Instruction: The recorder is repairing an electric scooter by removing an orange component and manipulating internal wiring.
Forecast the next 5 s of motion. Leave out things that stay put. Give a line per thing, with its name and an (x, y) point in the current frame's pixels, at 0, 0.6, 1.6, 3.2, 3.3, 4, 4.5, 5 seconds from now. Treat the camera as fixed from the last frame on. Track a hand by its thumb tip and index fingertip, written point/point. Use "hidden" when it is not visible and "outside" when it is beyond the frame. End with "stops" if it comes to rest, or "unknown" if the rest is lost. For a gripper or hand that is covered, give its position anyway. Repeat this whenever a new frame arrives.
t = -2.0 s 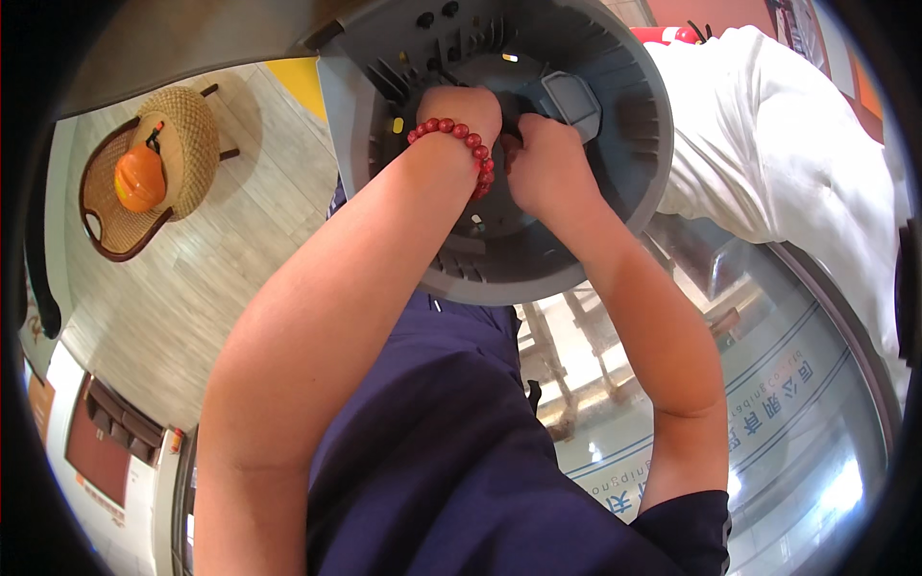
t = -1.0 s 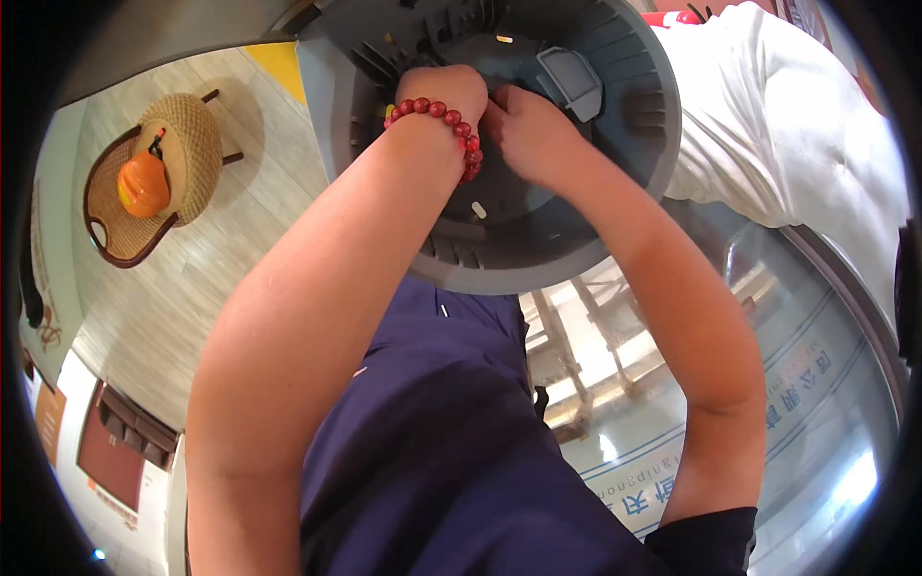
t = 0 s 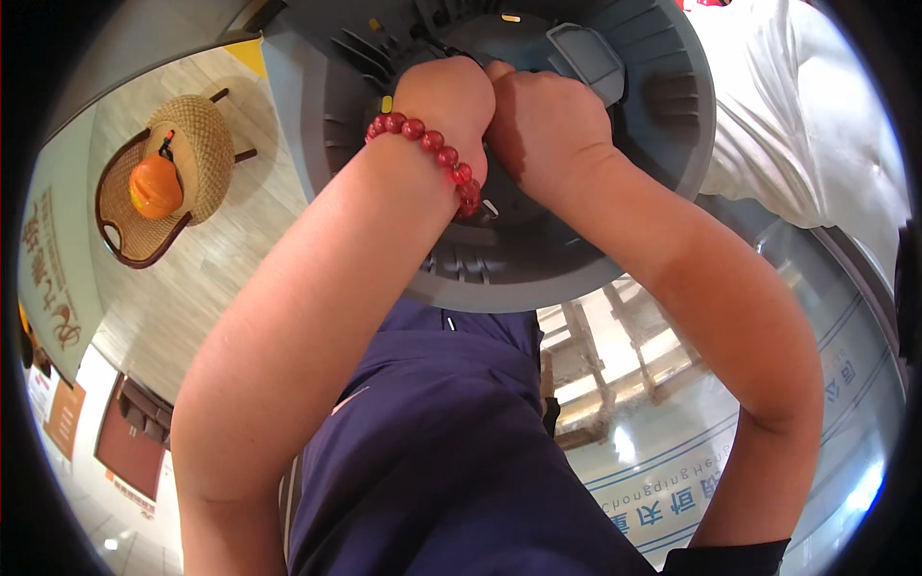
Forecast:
black screwdriver handle: (494, 81) (514, 115) (475, 72) (482, 71) (487, 80) (473, 68) stops
left hand: (476, 65)/(460, 81) (468, 75)/(457, 90) (467, 143)/(467, 137) (331, 182)/(364, 138) (334, 182)/(368, 136) (343, 200)/(374, 157) (334, 189)/(365, 151) (338, 187)/(370, 150)
right hand: (507, 116)/(513, 99) (487, 80)/(478, 104) (492, 112)/(502, 111) (514, 112)/(513, 102) (498, 105)/(499, 111) (478, 72)/(489, 108) (477, 74)/(510, 94) (477, 77)/(507, 90)

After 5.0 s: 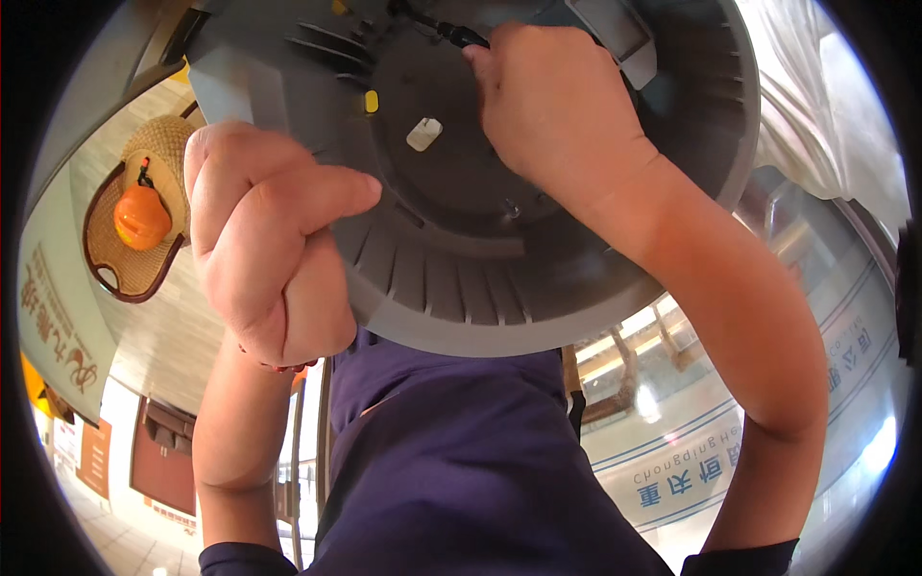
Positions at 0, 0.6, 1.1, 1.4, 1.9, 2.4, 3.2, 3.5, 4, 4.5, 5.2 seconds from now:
black screwdriver handle: (468, 37) (457, 36) (457, 34) (447, 34) (485, 72) (498, 26) (492, 28) (494, 26) (493, 25) (512, 57) (500, 15)
long steel screwdriver bit: (422, 19) (420, 19) (419, 16) (414, 17) (417, 15) (457, 0) (449, 1) (451, 1) (450, 1) outside outside
left hand: (325, 236)/(357, 187) (314, 231)/(342, 181) (316, 235)/(348, 183) (312, 234)/(344, 180) (309, 232)/(338, 177) (309, 230)/(340, 179) (308, 228)/(345, 177) (308, 228)/(344, 177) (307, 225)/(347, 177) (303, 222)/(343, 175) (305, 215)/(347, 174)
right hand: (476, 56)/(514, 68) (466, 34)/(475, 54) (479, 76)/(496, 78) (481, 95)/(490, 87) (462, 42)/(459, 85) (499, 39)/(504, 67) (491, 37)/(496, 59) (495, 43)/(510, 59) (493, 43)/(505, 60) (488, 33)/(483, 60) (508, 24)/(535, 52)

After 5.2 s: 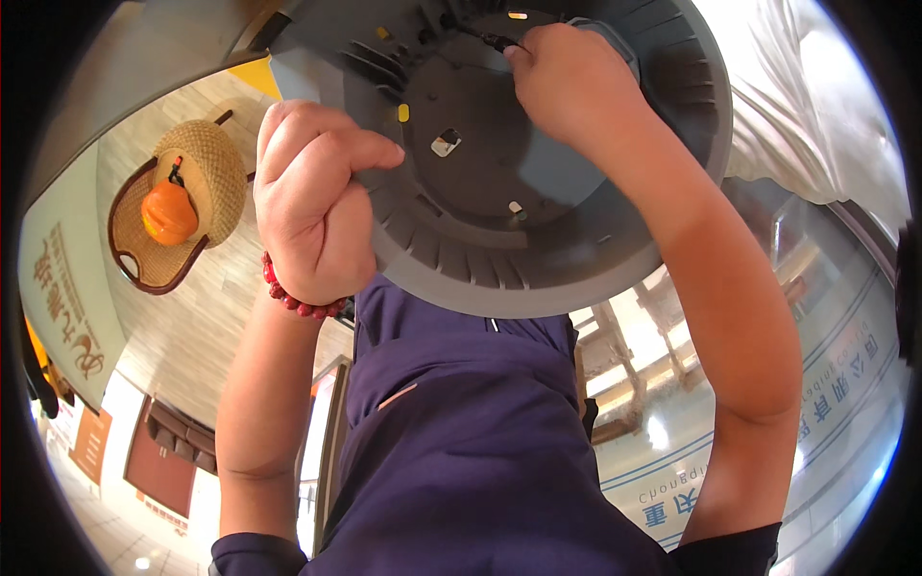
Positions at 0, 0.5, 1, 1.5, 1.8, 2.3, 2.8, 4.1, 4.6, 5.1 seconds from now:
black screwdriver handle: (507, 45) (522, 18) (509, 5) (547, 49) outside (635, 35) (643, 396) (339, 448) (366, 483) (412, 266)
long steel screwdriver bit: (470, 30) (486, 3) outside outside outside outside (697, 310) (380, 488) (378, 477) (306, 237)
left hand: (347, 188)/(384, 155) (351, 192)/(382, 156) (347, 194)/(381, 158) (353, 192)/(383, 155) (352, 190)/(382, 157) (350, 183)/(383, 155) (359, 182)/(399, 161) (391, 505)/(403, 496) (376, 475)/(401, 480) (310, 225)/(318, 227)
right hand: (513, 52)/(537, 76) (531, 27)/(544, 51) outside/(534, 44) (528, 3)/(527, 44) (526, 9)/(543, 18) (651, 61)/(627, 70) (660, 392)/(630, 367) (324, 452)/(307, 450) (376, 478)/(365, 470) (407, 262)/(406, 264)

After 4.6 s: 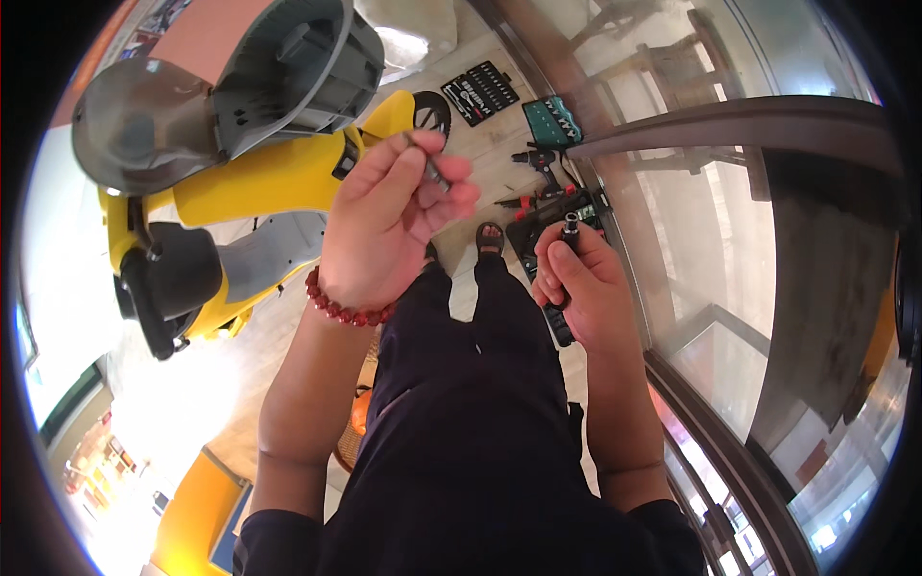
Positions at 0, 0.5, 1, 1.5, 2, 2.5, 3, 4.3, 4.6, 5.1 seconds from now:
black screwdriver handle: (566, 266) (529, 218) (508, 197) (504, 187) (571, 227) (404, 330) (325, 490) (344, 468) (359, 456) (378, 433)
long steel screwdriver bit: (431, 167) (422, 271) (422, 272) (422, 272) (424, 273) (254, 461) hidden hidden hidden hidden
brass-tinted screwdriver bit: hidden hidden hidden (491, 181) (490, 235) (306, 396) (177, 508) (229, 446) (245, 420) (272, 404)
left hand: (401, 155)/(436, 141) (414, 264)/(420, 258) (427, 265)/(431, 262) (440, 264)/(444, 258) (487, 257)/(501, 222) (286, 446)/(266, 441) (171, 516)/(167, 489) (189, 462)/(248, 454) (229, 431)/(281, 423) (256, 431)/(310, 415)
right hand: (553, 241)/(540, 251) (521, 219)/(526, 223) (508, 197)/(513, 195) (494, 188)/(496, 191) (504, 247)/(499, 220) (372, 363)/(332, 330) (343, 516)/(287, 464) (356, 475)/(357, 486) (371, 465)/(406, 484) (387, 448)/(401, 457)

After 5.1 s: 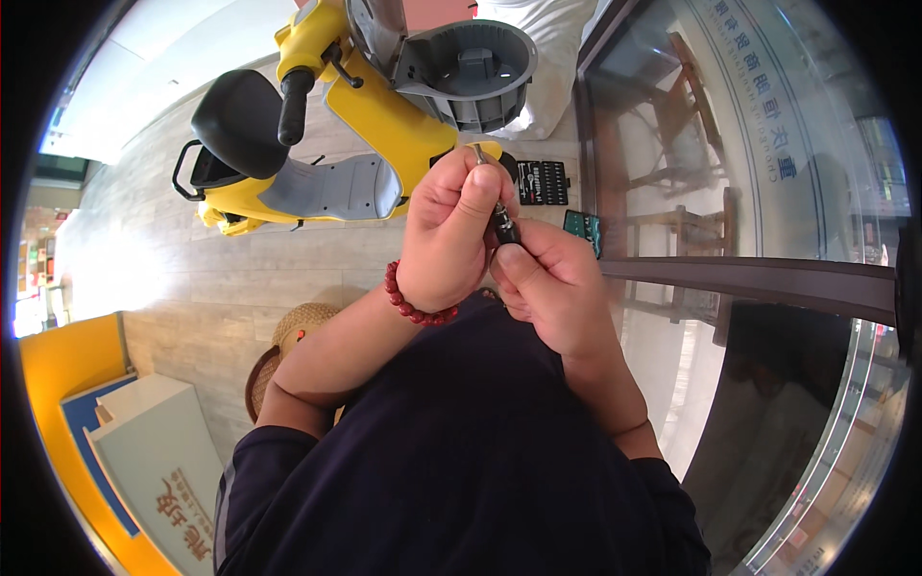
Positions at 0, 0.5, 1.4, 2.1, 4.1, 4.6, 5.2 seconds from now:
black screwdriver handle: (507, 235) (533, 228) (528, 284) (526, 283) hidden (516, 280) (535, 260)
brass-tinted screwdriver bit: (486, 173) (515, 168) (525, 261) (524, 273) hidden (508, 265) (523, 240)
left hand: (482, 169)/(498, 192) (512, 168)/(525, 191) (525, 254)/(526, 262) (523, 270)/(527, 275) (513, 277)/(520, 280) (495, 267)/(501, 271) (523, 232)/(526, 240)
right hand: (503, 248)/(498, 265) (534, 241)/(516, 247) (525, 289)/(520, 274) (527, 284)/(524, 284) (510, 284)/(512, 288) (514, 282)/(514, 283) (539, 266)/(527, 261)

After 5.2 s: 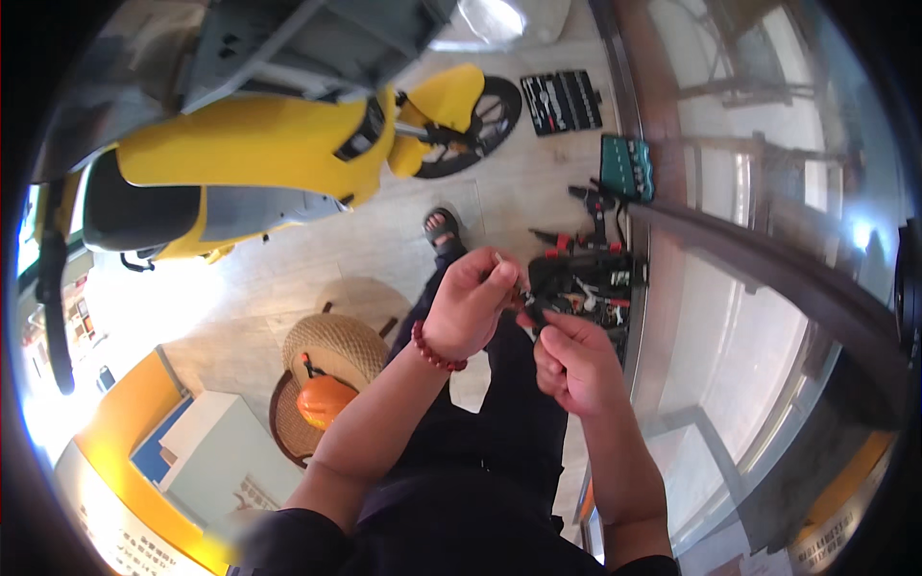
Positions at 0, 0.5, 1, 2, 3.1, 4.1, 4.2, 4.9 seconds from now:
black screwdriver handle: (536, 315) (374, 87) (311, 5) (314, 17) (304, 18) (303, 34) (302, 35) (312, 37)
long steel screwdriver bit: hidden hidden hidden (206, 115) (212, 113) (226, 115) (224, 117) (231, 114)
brass-tinted screwdriver bit: (510, 278) (260, 93) (277, 32) (282, 44) (271, 44) (280, 50) (279, 52) (287, 54)
left hand: (508, 263)/(515, 276) (243, 98)/(291, 78) (235, 100)/(262, 77) (238, 75)/(262, 60) (240, 67)/(268, 57) (247, 71)/(278, 58) stops
right hand: (544, 330)/(521, 319) (417, 96)/(401, 76) outside outside/(342, 6) (305, 13)/(314, 28) (307, 27)/(333, 35) (302, 29)/(332, 36) (318, 34)/(354, 34)

